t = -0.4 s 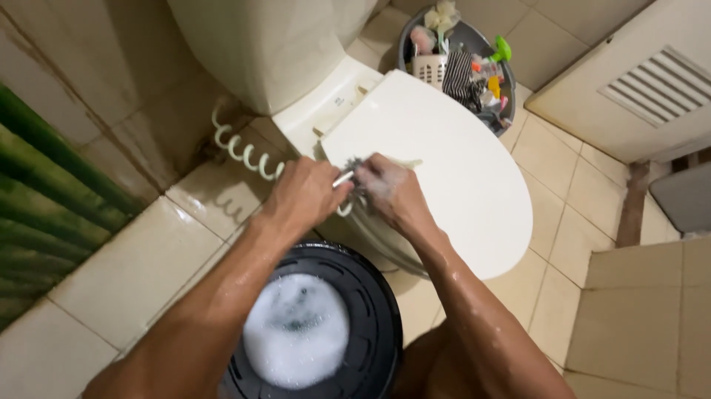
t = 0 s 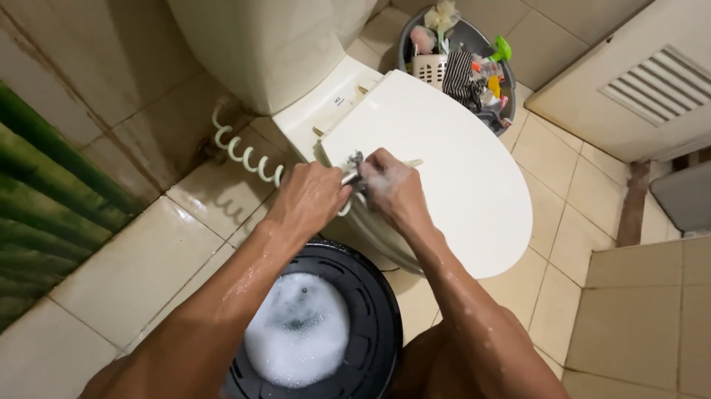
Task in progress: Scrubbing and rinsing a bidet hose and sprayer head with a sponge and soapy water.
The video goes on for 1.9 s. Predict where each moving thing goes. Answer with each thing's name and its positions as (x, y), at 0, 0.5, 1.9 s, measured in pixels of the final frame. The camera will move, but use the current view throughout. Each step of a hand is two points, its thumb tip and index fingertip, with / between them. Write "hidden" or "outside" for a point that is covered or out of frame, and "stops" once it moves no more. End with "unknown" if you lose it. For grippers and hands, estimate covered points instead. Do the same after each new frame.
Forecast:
left hand: (351, 188)/(333, 190) (353, 189)/(335, 192) (337, 178)/(331, 187)

